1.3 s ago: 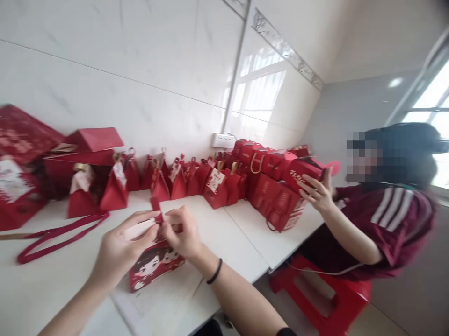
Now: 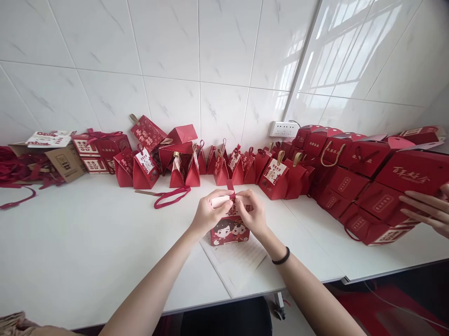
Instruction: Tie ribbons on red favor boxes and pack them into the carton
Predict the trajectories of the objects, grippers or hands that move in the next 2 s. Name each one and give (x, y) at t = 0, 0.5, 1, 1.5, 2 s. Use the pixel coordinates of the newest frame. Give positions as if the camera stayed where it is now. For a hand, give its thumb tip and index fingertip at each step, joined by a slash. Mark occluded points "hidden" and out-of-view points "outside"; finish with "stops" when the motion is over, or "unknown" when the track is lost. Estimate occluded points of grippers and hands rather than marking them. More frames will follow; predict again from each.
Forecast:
left hand: (234, 202)/(234, 194) (230, 200)/(233, 194) (231, 202)/(226, 200) stops

